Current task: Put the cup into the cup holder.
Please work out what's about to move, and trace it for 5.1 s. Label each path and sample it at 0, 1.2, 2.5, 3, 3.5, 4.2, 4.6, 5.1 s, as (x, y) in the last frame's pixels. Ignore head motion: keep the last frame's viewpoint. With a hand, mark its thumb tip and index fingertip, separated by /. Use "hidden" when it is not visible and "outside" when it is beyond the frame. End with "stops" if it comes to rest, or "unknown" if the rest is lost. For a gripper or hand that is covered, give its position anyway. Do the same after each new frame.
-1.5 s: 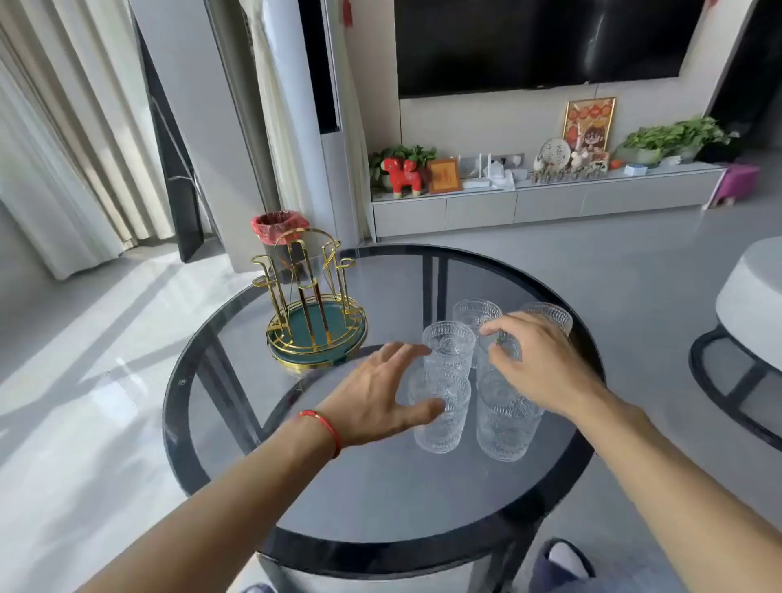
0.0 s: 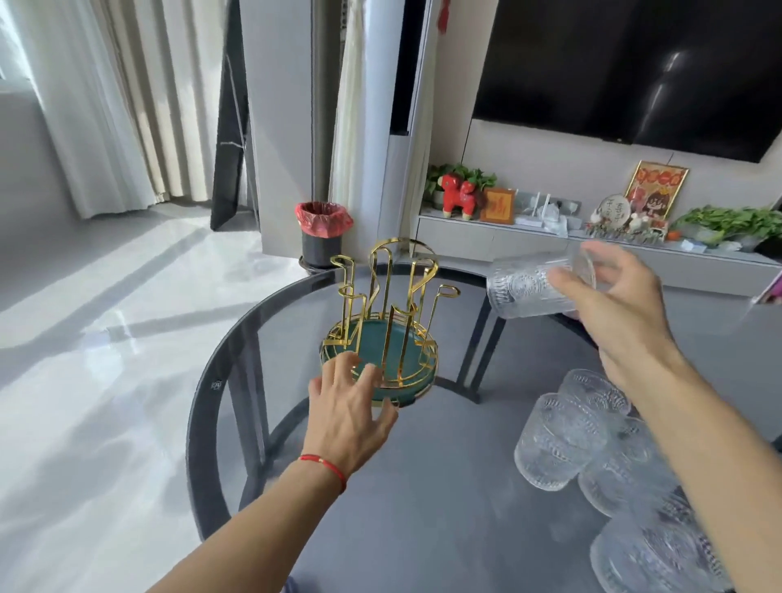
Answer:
clear ribbed glass cup: (539, 284) (379, 272) stops
clear ribbed glass cup: (557, 441) (557, 441) (544, 440) (469, 394) (513, 336) (455, 253) (422, 279) (419, 286)
left hand: (389, 402)/(378, 388) (388, 395)/(365, 370) (584, 456)/(535, 394) (481, 384)/(450, 358) (408, 395)/(400, 390) (402, 422)/(393, 384) stops
right hand: (547, 268)/(577, 238) (373, 267)/(366, 248) (618, 419)/(604, 407) (506, 393)/(496, 386) (527, 338)/(558, 309) (459, 244)/(466, 211) (435, 273)/(421, 238) (432, 291)/(409, 256)

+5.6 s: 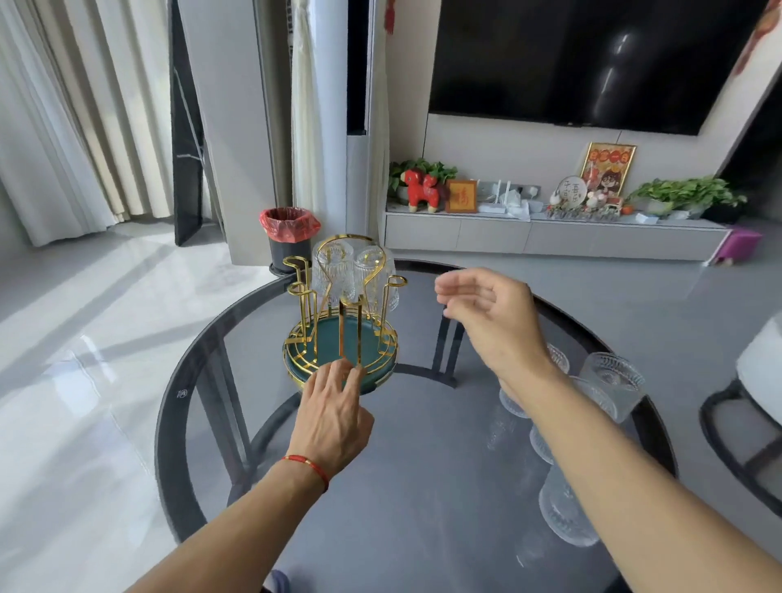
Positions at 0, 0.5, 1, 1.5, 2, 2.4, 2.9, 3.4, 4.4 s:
clear ribbed glass cup: (571, 505) (639, 515) (568, 487) (435, 404) (378, 295) (287, 227) (286, 256) (294, 284) (298, 285)
left hand: (358, 411)/(358, 377) (626, 549)/(575, 440) (567, 493)/(527, 401) (441, 417)/(419, 360) (355, 416)/(352, 363) (356, 405)/(350, 361) (354, 402)/(351, 359) (353, 402)/(351, 359) (480, 439)/(477, 401)
right hand: (457, 309)/(437, 285) (665, 444)/(653, 422) (609, 453)/(597, 441) (468, 389)/(438, 395) (400, 274)/(414, 252) (282, 214)/(308, 175) (272, 238)/(290, 217) (282, 278)/(287, 247) (541, 436)/(615, 406)

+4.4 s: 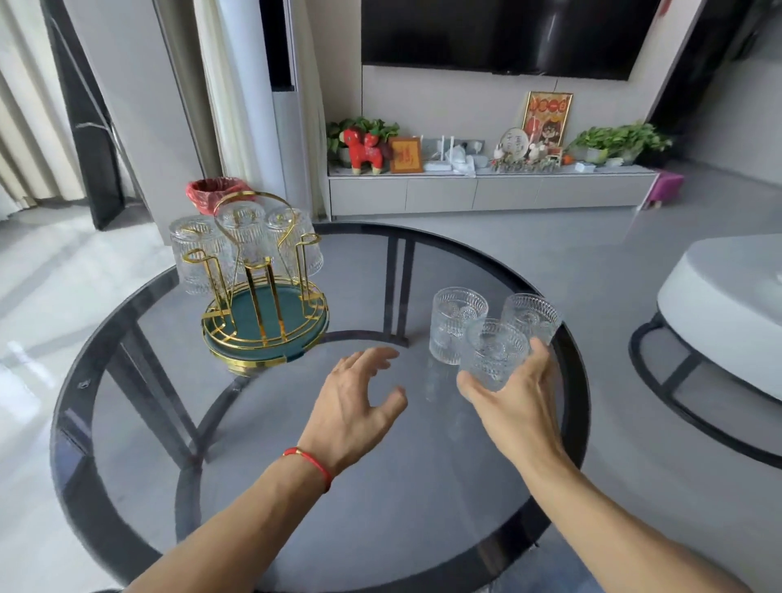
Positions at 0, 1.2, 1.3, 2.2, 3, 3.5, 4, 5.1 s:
clear ribbed glass cup: (492, 358) (378, 317) (382, 296) (310, 254) (318, 260) stops
clear ribbed glass cup: (456, 324) (456, 324) (456, 324) (456, 324) (456, 324) (457, 322) (414, 368) (327, 315)
left hand: (400, 388)/(397, 353) (328, 346)/(309, 321) (316, 375)/(294, 336) (306, 380)/(288, 352) (327, 384)/(325, 348) (479, 336)/(426, 285) (434, 386)/(412, 332) (274, 398)/(272, 355)
right hand: (460, 379)/(529, 342) (391, 310)/(403, 287) (390, 291)/(411, 263) (288, 239)/(317, 205) (383, 331)/(392, 290) (494, 308)/(487, 292) (469, 331)/(457, 324) (350, 291)/(353, 276)

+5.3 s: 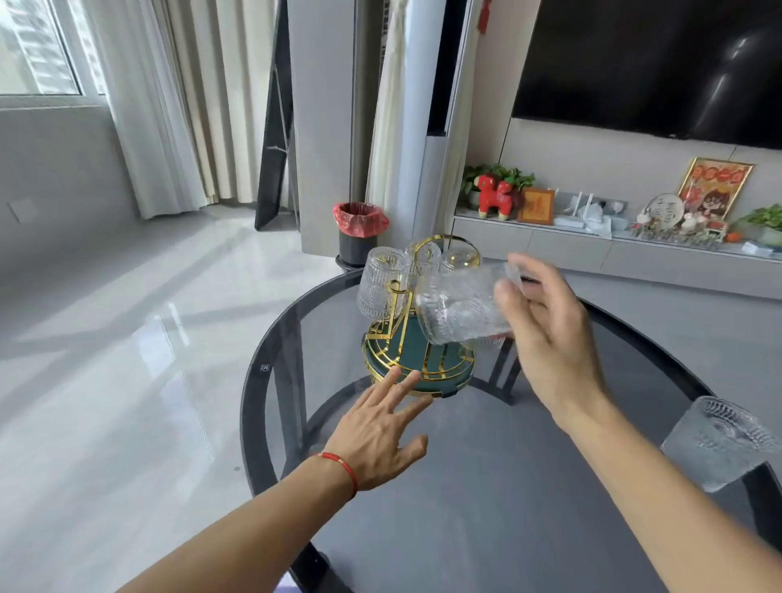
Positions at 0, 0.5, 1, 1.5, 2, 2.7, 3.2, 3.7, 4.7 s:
clear ribbed glass cup: (469, 303) (411, 289) (400, 320) (405, 315) stops
clear ribbed glass cup: (717, 444) (717, 444) (717, 444) (717, 444) (713, 442) (640, 429) (538, 411) (504, 306) (453, 330)
left hand: (427, 432)/(429, 390) (433, 435)/(431, 394) (433, 435)/(426, 395) (438, 410)/(437, 393) (636, 475)/(630, 424) (732, 443)/(656, 391) (499, 412)/(485, 387) (441, 420)/(444, 384) (433, 412)/(434, 399)
right hand: (503, 282)/(507, 257) (402, 265)/(415, 238) (391, 291)/(402, 265) (446, 333)/(451, 286) (737, 435)/(735, 394) (720, 436)/(682, 435) (582, 399)/(560, 401) (511, 297)/(542, 258) (442, 308)/(455, 283)

